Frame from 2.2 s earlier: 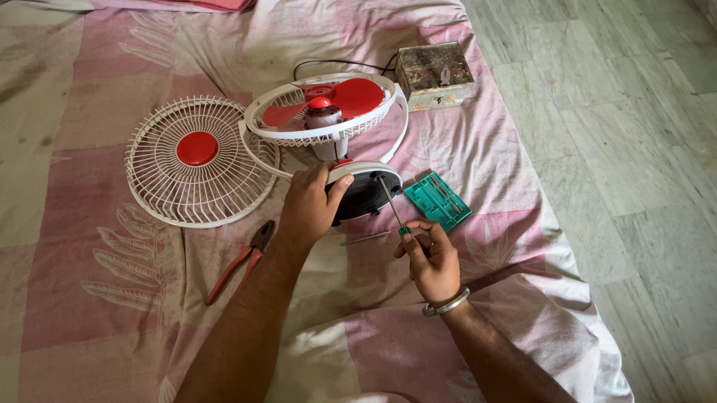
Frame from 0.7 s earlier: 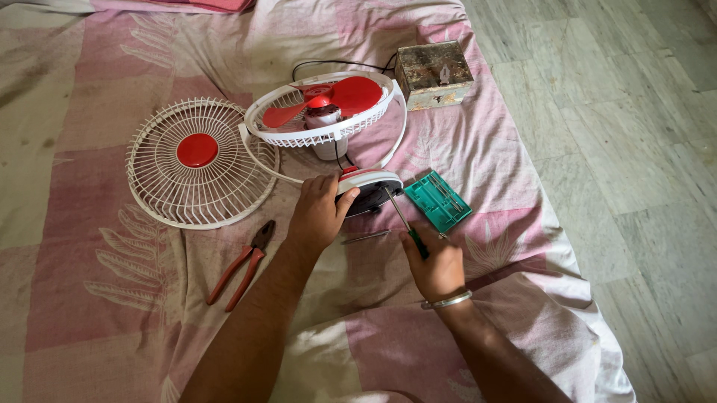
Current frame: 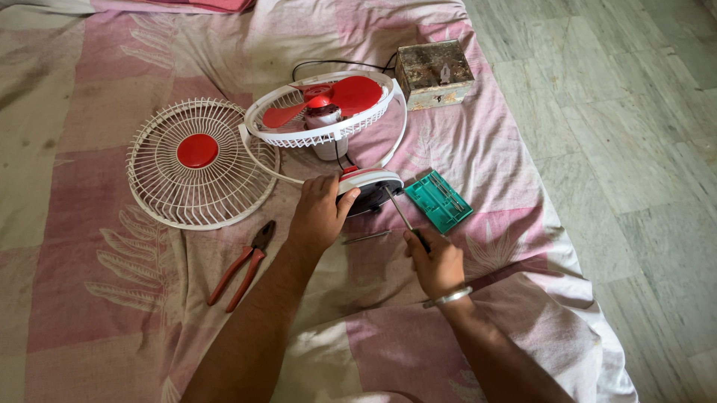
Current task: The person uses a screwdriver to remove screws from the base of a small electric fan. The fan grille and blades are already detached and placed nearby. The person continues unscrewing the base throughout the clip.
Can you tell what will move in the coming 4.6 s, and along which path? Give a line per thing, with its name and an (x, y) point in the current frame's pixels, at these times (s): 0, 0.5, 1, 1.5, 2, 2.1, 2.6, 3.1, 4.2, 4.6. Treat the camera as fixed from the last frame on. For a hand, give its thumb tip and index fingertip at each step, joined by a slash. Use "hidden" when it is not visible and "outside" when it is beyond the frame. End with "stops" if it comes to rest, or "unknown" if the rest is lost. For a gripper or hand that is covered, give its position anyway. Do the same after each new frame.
right hand: (408, 235)/(410, 244) (416, 229)/(400, 238) (412, 231)/(395, 236) (395, 243)/(397, 227) (411, 234)/(400, 230) (406, 238)/(404, 228) (409, 238)/(404, 225) (407, 238)/(394, 224) (413, 236)/(389, 233) (402, 239)/(397, 228)

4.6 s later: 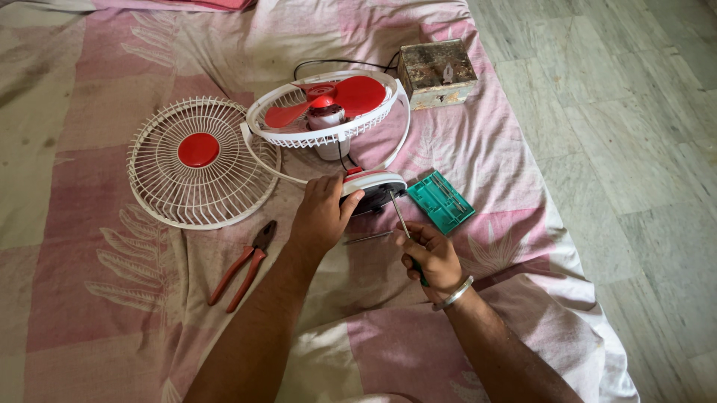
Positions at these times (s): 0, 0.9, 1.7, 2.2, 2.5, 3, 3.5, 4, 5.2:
right hand: (404, 238)/(398, 228) (407, 241)/(395, 228) (419, 229)/(393, 232) (399, 240)/(399, 227) (405, 233)/(406, 222) (402, 236)/(407, 239) (403, 236)/(405, 237) (418, 238)/(404, 235) (419, 238)/(400, 233)

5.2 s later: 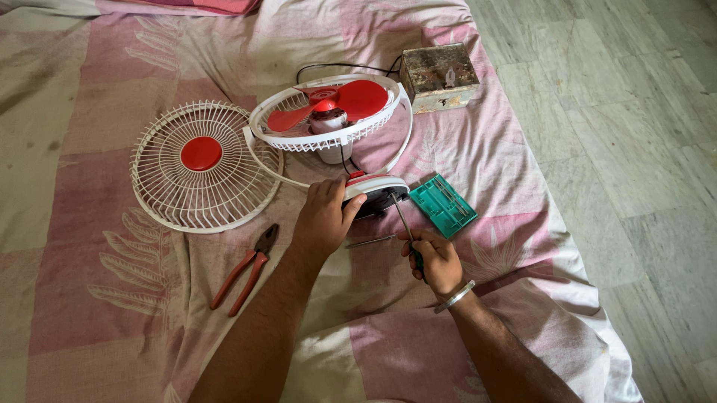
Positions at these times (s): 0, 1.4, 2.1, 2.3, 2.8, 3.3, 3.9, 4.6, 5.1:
right hand: (420, 242)/(401, 237) (423, 239)/(421, 240) (419, 237)/(401, 237) (414, 240)/(400, 234) (418, 240)/(408, 225) (409, 245)/(403, 233) stops

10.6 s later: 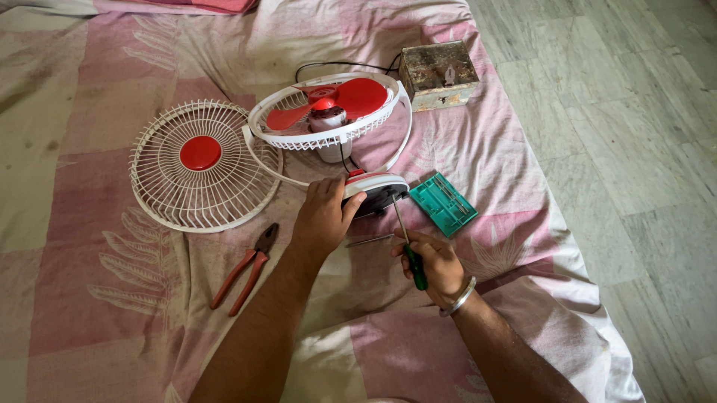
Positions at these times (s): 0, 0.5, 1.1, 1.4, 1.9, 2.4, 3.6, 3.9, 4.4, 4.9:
green-handled screwdriver: (408, 243) (410, 242) (409, 243) (411, 241) (419, 234) (433, 230) (419, 236) (422, 248) (418, 246) (420, 243)
small black rubber foot: hidden hidden hidden hidden (394, 208) (394, 208) (386, 221) (372, 245) (358, 251) (358, 251)
right hand: (413, 242)/(397, 230) (420, 239)/(400, 231) (414, 241)/(400, 230) (407, 245)/(403, 229) (415, 238)/(411, 222) (432, 230)/(427, 219) (425, 243)/(420, 228) (428, 248)/(420, 241) (417, 250)/(418, 246) (423, 243)/(414, 247)

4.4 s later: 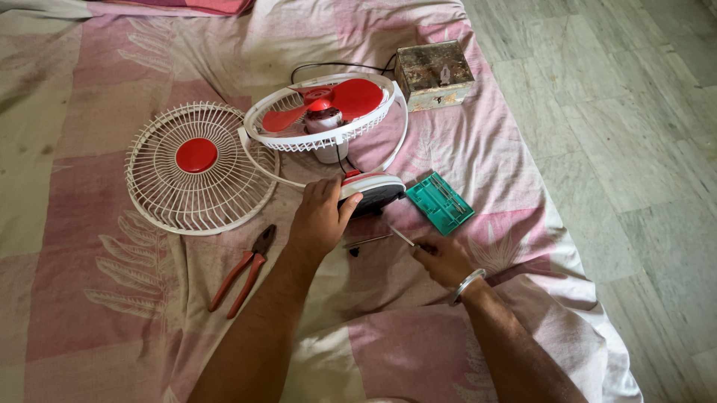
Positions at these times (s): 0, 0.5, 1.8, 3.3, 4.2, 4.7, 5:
right hand: (415, 251)/(416, 246) (421, 243)/(412, 247) (421, 237)/(411, 238) (407, 238)/(409, 242) (415, 230)/(418, 241) stops

